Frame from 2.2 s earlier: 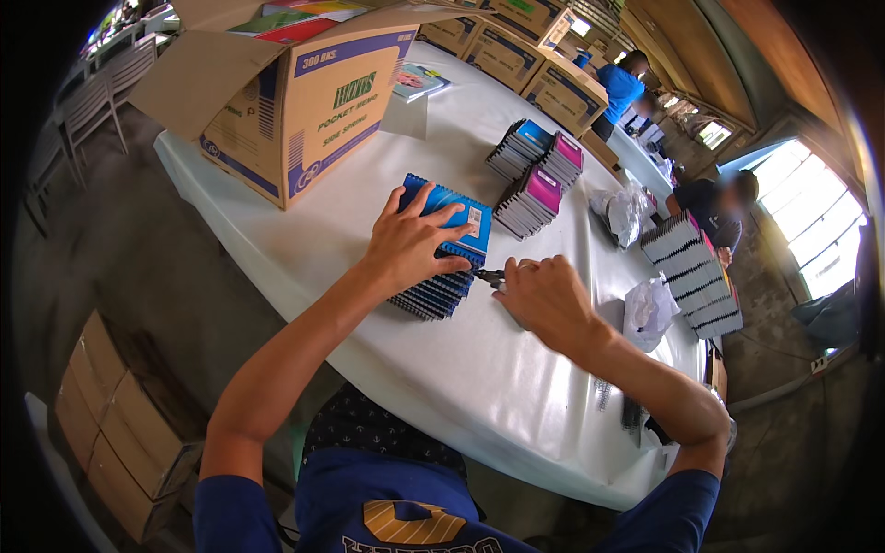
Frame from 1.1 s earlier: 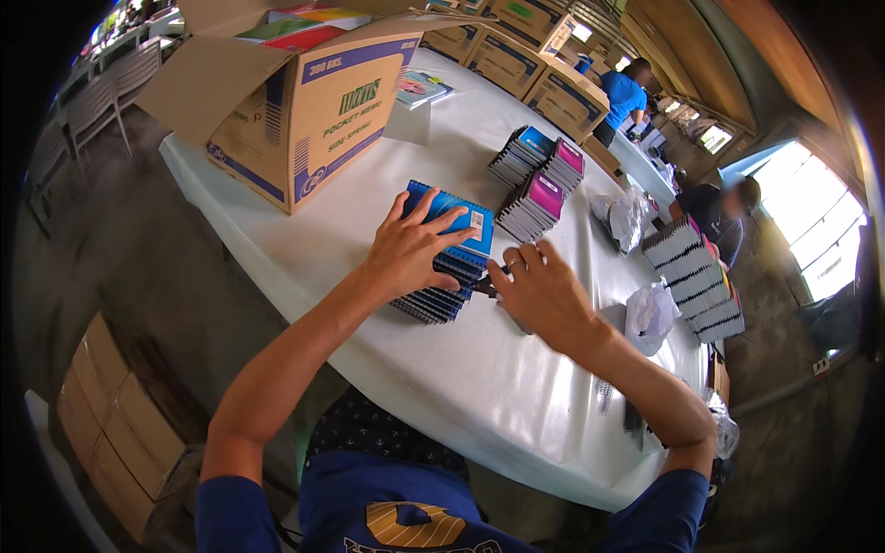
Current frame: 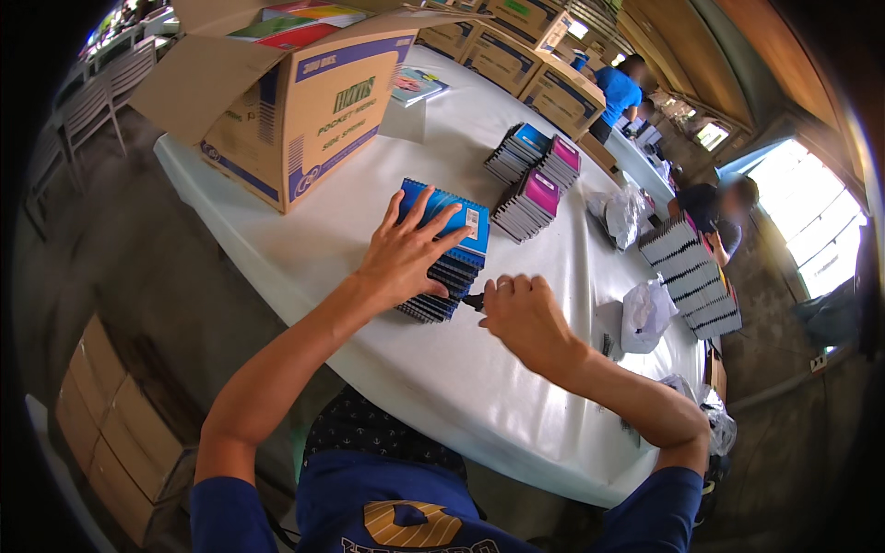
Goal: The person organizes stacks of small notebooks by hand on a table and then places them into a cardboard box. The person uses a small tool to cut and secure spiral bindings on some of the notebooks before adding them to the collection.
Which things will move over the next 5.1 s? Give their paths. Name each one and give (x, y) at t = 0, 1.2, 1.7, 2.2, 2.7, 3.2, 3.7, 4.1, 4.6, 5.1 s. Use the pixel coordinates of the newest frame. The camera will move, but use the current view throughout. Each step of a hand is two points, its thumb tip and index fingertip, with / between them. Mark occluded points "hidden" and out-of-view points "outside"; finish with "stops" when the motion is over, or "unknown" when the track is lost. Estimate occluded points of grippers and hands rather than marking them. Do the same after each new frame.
left hand: (438, 296)/(469, 230) (435, 309)/(479, 238) (430, 314)/(479, 247) (429, 309)/(477, 245) (430, 316)/(482, 258) unknown
right hand: (514, 330)/(517, 302) (486, 324)/(476, 313) (495, 317)/(475, 310) (492, 328)/(486, 319) (495, 316)/(479, 310) (492, 318)/(476, 309) (483, 313)/(473, 310) (485, 325)/(481, 324) (477, 331)/(456, 320) (466, 340)/(459, 328)

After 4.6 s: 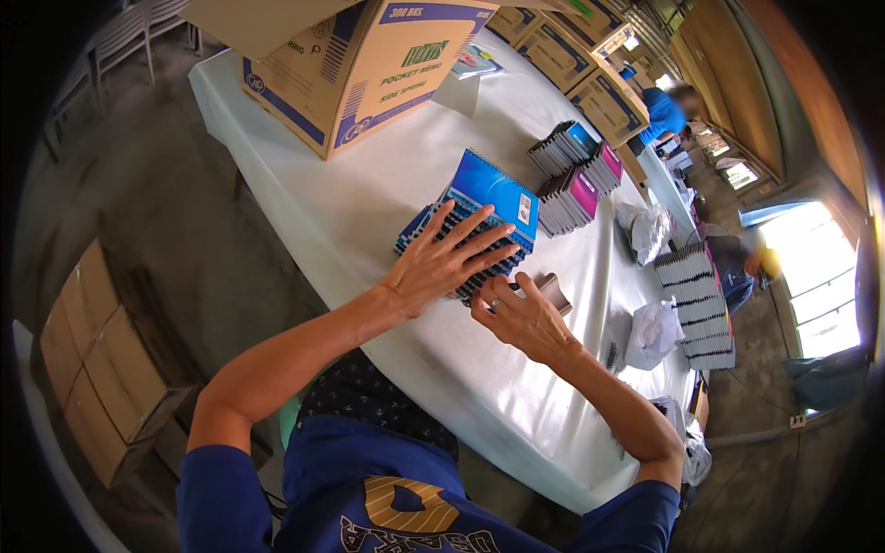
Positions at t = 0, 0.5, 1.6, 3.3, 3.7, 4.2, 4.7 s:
right hand: (501, 312)/(484, 298) (489, 319)/(485, 306) (495, 314)/(489, 305) (489, 319)/(485, 310) (487, 326)/(481, 302) (550, 193)/(544, 187) (515, 199)/(474, 223)

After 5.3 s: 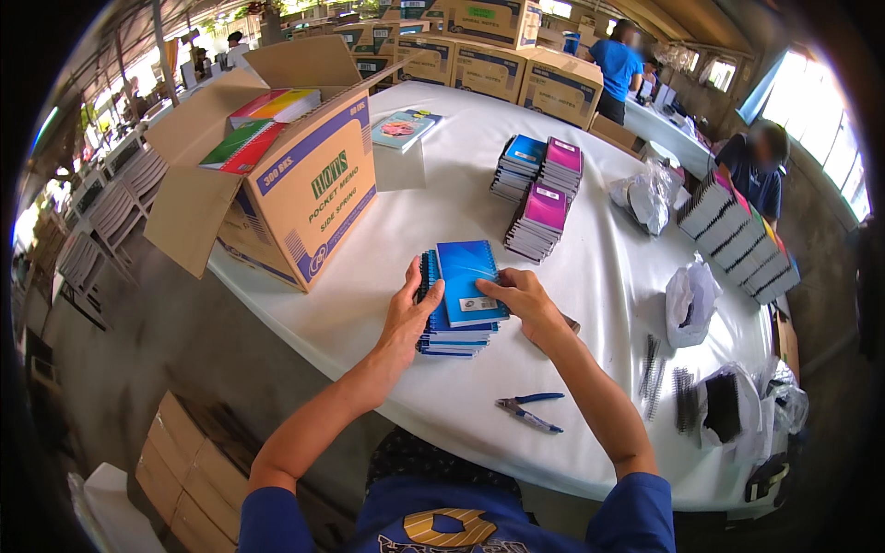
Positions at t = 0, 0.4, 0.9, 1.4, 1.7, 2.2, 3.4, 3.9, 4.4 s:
stack of blue spiral notebooks: (469, 285) (479, 290) (495, 293) (531, 304) (533, 313) (535, 322) (535, 322) (470, 199) (448, 230)
stack of blue spiral notebooks: (449, 325) (449, 325) (443, 319) (451, 290) (451, 290) (452, 305) stops
left hand: (438, 279)/(419, 265) (430, 293)/(429, 274) (451, 301)/(449, 277) (499, 348)/(474, 268) (492, 352)/(477, 278) (457, 357)/(477, 326) (517, 331)/(465, 248) (451, 219)/(457, 158) (445, 251)/(444, 200)
right hand: (477, 280)/(484, 287) (489, 286)/(500, 289) (505, 288)/(499, 288) (545, 308)/(536, 283) (544, 320)/(535, 296) (551, 320)/(530, 312) (539, 330)/(537, 309) (465, 213)/(483, 185) (444, 256)/(455, 227)

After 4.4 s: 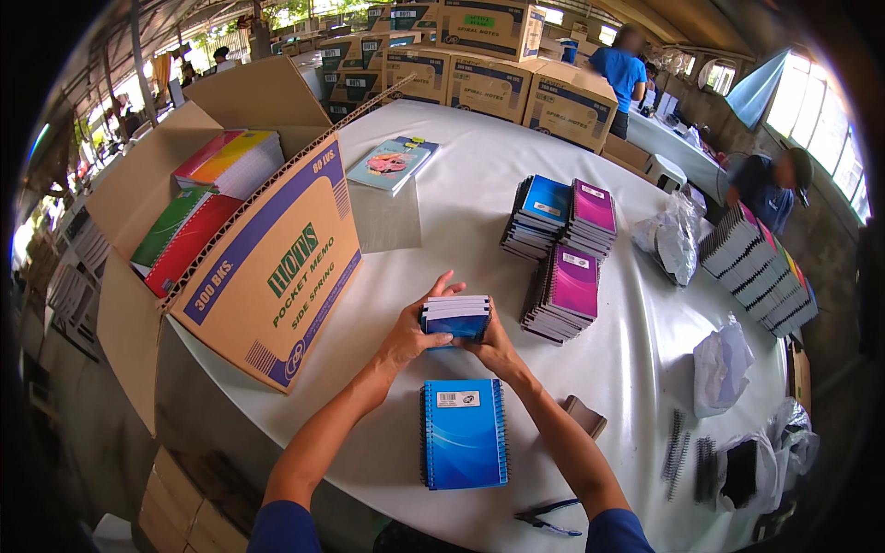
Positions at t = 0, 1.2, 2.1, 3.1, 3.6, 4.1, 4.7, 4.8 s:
stack of blue spiral notebooks: (455, 318) (492, 253) (550, 188) (548, 196) stops
stack of blue spiral notebooks: (463, 433) (463, 433) (463, 433) (460, 427) (470, 280) (500, 269) (500, 281) (500, 281)
left hand: (452, 341)/(449, 271) (383, 211)/(436, 199) (534, 180)/(530, 168) (435, 477)/(417, 415) (441, 336)/(443, 291) (465, 317)/(472, 279) (415, 390)/(397, 345) (398, 421)/(377, 381)
right hand: (450, 340)/(462, 302) (520, 235)/(511, 219) (619, 199)/(622, 200) (475, 470)/(483, 431) (522, 367)/(512, 350) (597, 283)/(562, 285) (550, 468)/(553, 430) (545, 512)/(542, 465)

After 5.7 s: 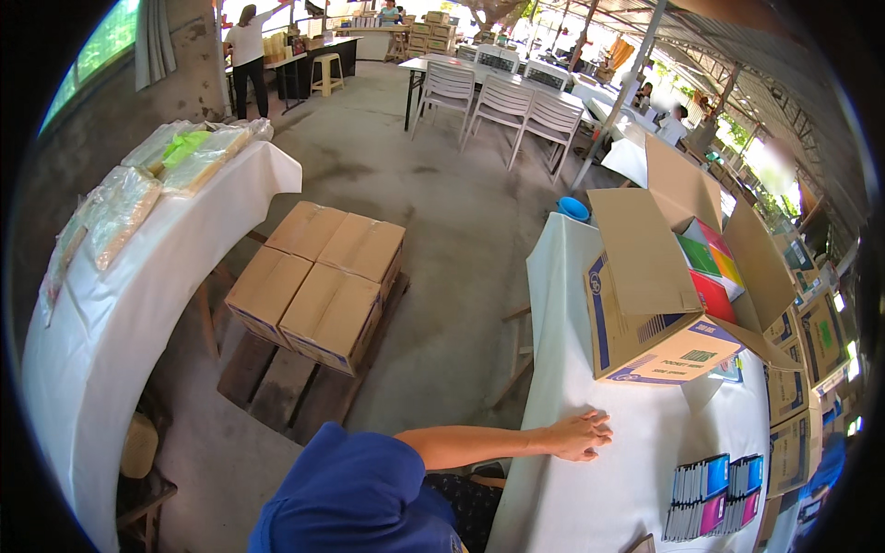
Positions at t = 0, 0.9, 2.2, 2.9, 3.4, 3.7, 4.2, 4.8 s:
stack of green unbound notebooks: (698, 256) (698, 256) (698, 256) (666, 293) (668, 283) (668, 285) (663, 294) (672, 281)
left hand: (591, 457)/(603, 442) (568, 446)/(587, 433) (629, 223)/(630, 175) (630, 226)/(637, 202) (629, 219)/(645, 214) (631, 218)/(647, 213) (624, 222)/(636, 222) (616, 229)/(622, 219)
right hand: outside outside (741, 282)/(733, 244) (681, 291)/(652, 277) (678, 276)/(657, 266) (674, 274)/(656, 269) (683, 285)/(643, 280) (695, 274)/(655, 269)

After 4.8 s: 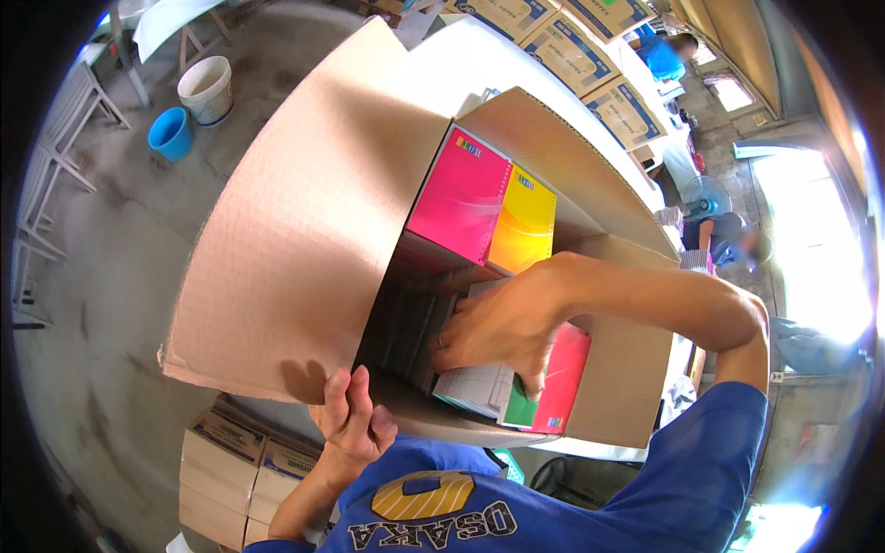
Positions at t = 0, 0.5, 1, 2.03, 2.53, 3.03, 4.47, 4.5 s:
stack of green unbound notebooks: (495, 359) (722, 339) (588, 375) hidden hidden hidden hidden hidden
stack of green unbound notebooks: hidden (460, 353) (460, 353) (460, 353) (460, 353) (440, 360) (454, 364) (454, 368)
left hand: (378, 410)/(350, 368) (339, 397)/(306, 346) (314, 388)/(274, 332) (335, 402)/(295, 349) (389, 400)/(357, 360) (398, 417)/(386, 393) (387, 419)/(360, 381) (386, 420)/(357, 382)
right hand: (543, 389)/(460, 365) (736, 355)/(745, 243) (612, 378)/(603, 369) (690, 368)/(688, 359) (490, 354)/(435, 338) (488, 382)/(429, 343) (509, 376)/(431, 351) (515, 376)/(434, 350)

